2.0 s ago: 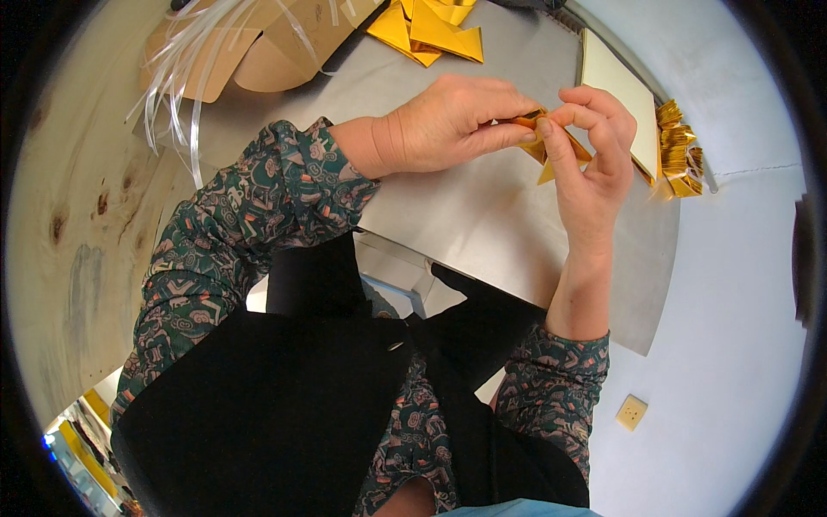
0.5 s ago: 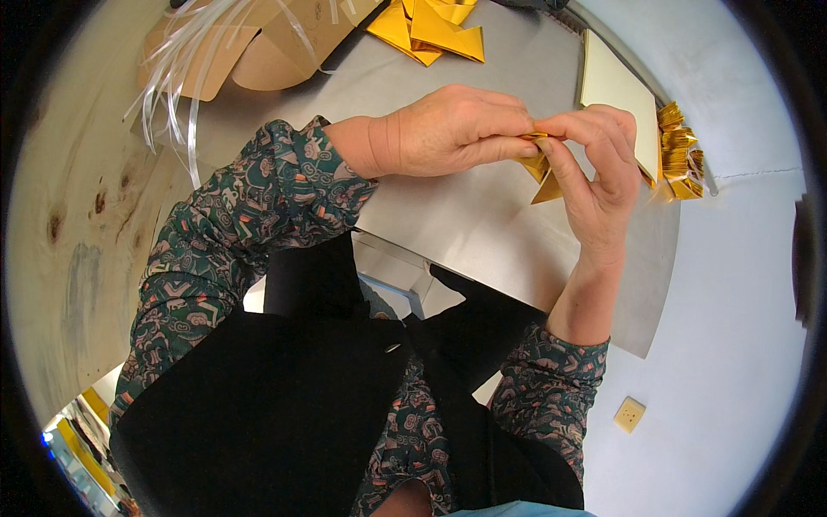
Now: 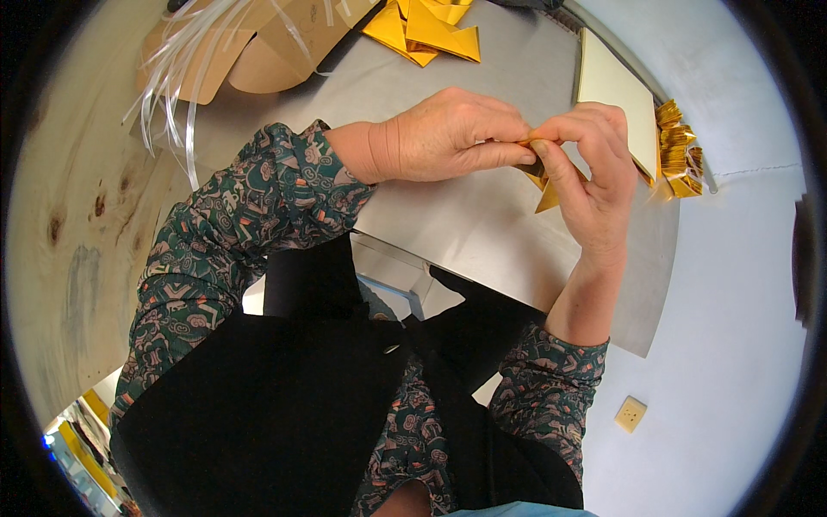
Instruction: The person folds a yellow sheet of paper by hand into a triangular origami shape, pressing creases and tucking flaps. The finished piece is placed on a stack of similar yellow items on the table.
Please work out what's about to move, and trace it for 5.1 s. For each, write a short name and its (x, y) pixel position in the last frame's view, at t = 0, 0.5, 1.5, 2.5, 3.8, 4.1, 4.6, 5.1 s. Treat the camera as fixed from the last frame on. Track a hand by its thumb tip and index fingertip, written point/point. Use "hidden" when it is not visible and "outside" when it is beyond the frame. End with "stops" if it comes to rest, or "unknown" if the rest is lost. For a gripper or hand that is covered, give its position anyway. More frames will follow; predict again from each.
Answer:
folded gold paper ingot: (541, 165) (537, 140) (529, 155) (533, 165) (539, 166) (539, 170) (534, 164) (517, 87)
left hand: (520, 162)/(529, 150) (526, 125)/(534, 137) (527, 129)/(516, 159) (530, 142)/(517, 166) (533, 148)/(518, 174) (534, 150)/(515, 176) (533, 147)/(518, 171) (490, 56)/(488, 87)
right hand: (538, 142)/(545, 134) (541, 132)/(546, 121) (541, 134)/(533, 127) (541, 140)/(529, 135) (545, 140)/(531, 133) (544, 140)/(530, 135) (540, 137)/(529, 133) (553, 117)/(548, 94)

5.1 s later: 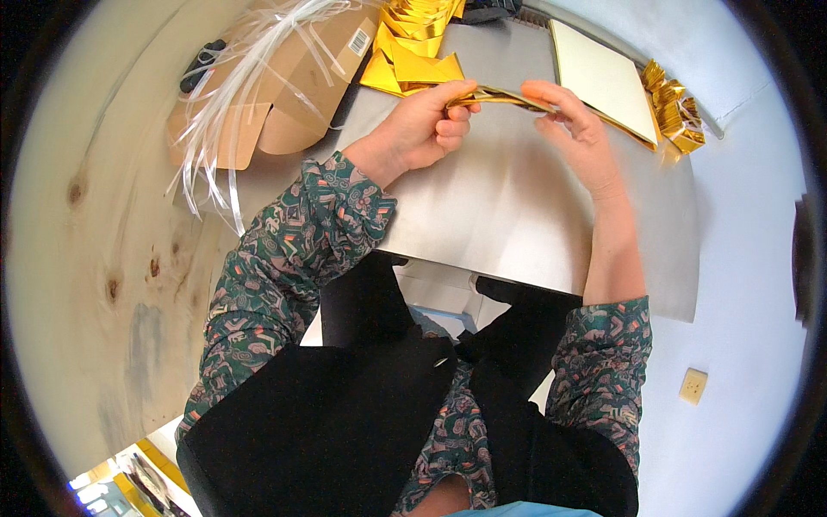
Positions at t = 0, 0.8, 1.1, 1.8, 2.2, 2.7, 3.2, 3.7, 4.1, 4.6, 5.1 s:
folded gold paper ingot: (499, 97) (514, 104) (515, 106) (505, 111) (504, 118) (507, 123) (496, 118) (473, 70) (478, 80) (474, 75) (476, 74)
folded gold paper ingot: (426, 67) (426, 67) (426, 67) (426, 67) (426, 67) (426, 67) (426, 67) (438, 63) (449, 65) (444, 65) (454, 68)
left hand: (468, 77)/(474, 105) (489, 100)/(491, 89) (487, 104)/(490, 90) (484, 87)/(489, 98) (482, 84)/(481, 104) (482, 88)/(485, 108) (471, 77)/(474, 93) (414, 66)/(401, 75) (428, 56)/(430, 64) (431, 64)/(431, 69) (436, 66)/(437, 70)
right hand: (538, 114)/(528, 95) (530, 118)/(525, 116) (530, 120)/(528, 121) (528, 118)/(519, 111) (529, 105)/(515, 113) (543, 97)/(522, 110) (524, 106)/(516, 114) (492, 61)/(492, 70) (494, 63)/(500, 73) (491, 66)/(498, 71) (500, 63)/(499, 63)

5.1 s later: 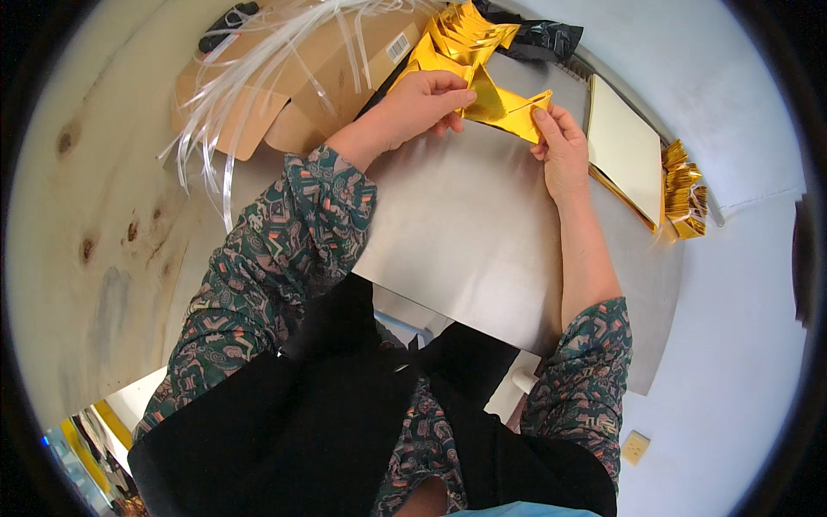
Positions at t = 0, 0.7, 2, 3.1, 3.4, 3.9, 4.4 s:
folded gold paper ingot: (509, 114) (506, 114) (495, 114) (491, 115) (492, 114) (483, 116) (483, 122)
folded gold paper ingot: (488, 101) (487, 102) (478, 103) (474, 102) (472, 93) (459, 95) (456, 102)
folded gold paper ingot: (430, 59) (430, 59) (430, 59) (430, 59) (430, 59) (431, 77) (432, 80)
left hand: (473, 96)/(471, 99) (471, 93)/(468, 99) (464, 94)/(461, 104) (454, 89)/(456, 91) (454, 77)/(455, 80) (424, 104)/(404, 71) (422, 99)/(413, 91)
right hand: (536, 110)/(534, 108) (540, 109)/(532, 114) (529, 112)/(526, 122) (518, 114)/(516, 125) (515, 118)/(510, 118) (503, 123)/(499, 120) (497, 129)/(495, 126)

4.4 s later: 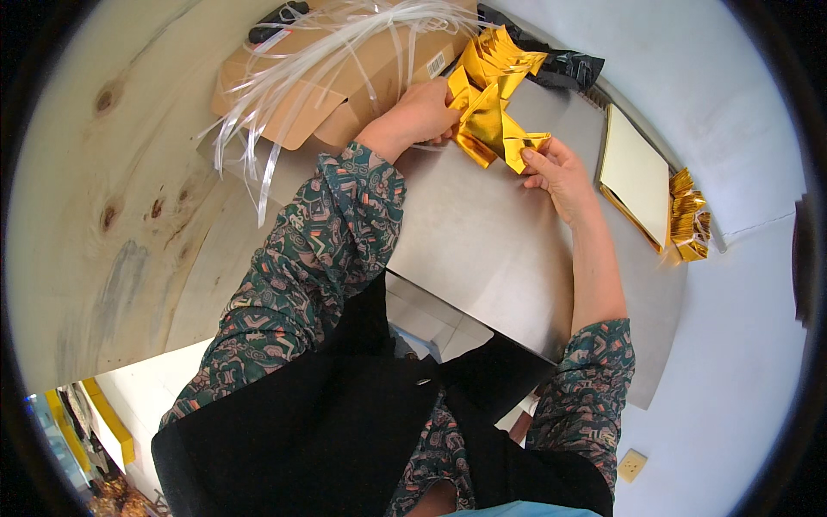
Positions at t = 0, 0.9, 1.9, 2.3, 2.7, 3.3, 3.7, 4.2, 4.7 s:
folded gold paper ingot: (512, 141) (494, 131) (490, 126) (485, 130) (487, 131) (486, 114) (478, 117) stops
folded gold paper ingot: (467, 97) (470, 96) (490, 103) (486, 110) (485, 108) (485, 96) stops
stack of nested gold paper ingots: (499, 58) (499, 58) (491, 69) (490, 75) (491, 77) (489, 75) (487, 77) stops
left hand: (456, 114)/(447, 105) (471, 98)/(448, 104) (480, 94)/(456, 88) (470, 99)/(448, 96) (469, 101)/(449, 100) (470, 101)/(442, 66) (461, 94)/(445, 58) (464, 96)/(466, 71) (459, 87)/(470, 76)
right hand: (525, 149)/(522, 146) (499, 130)/(506, 122) (495, 132)/(514, 102) (488, 133)/(508, 107) (488, 125)/(507, 103) (489, 110)/(508, 102) (484, 124)/(504, 108) (485, 127)/(503, 113) (479, 128)/(501, 117)

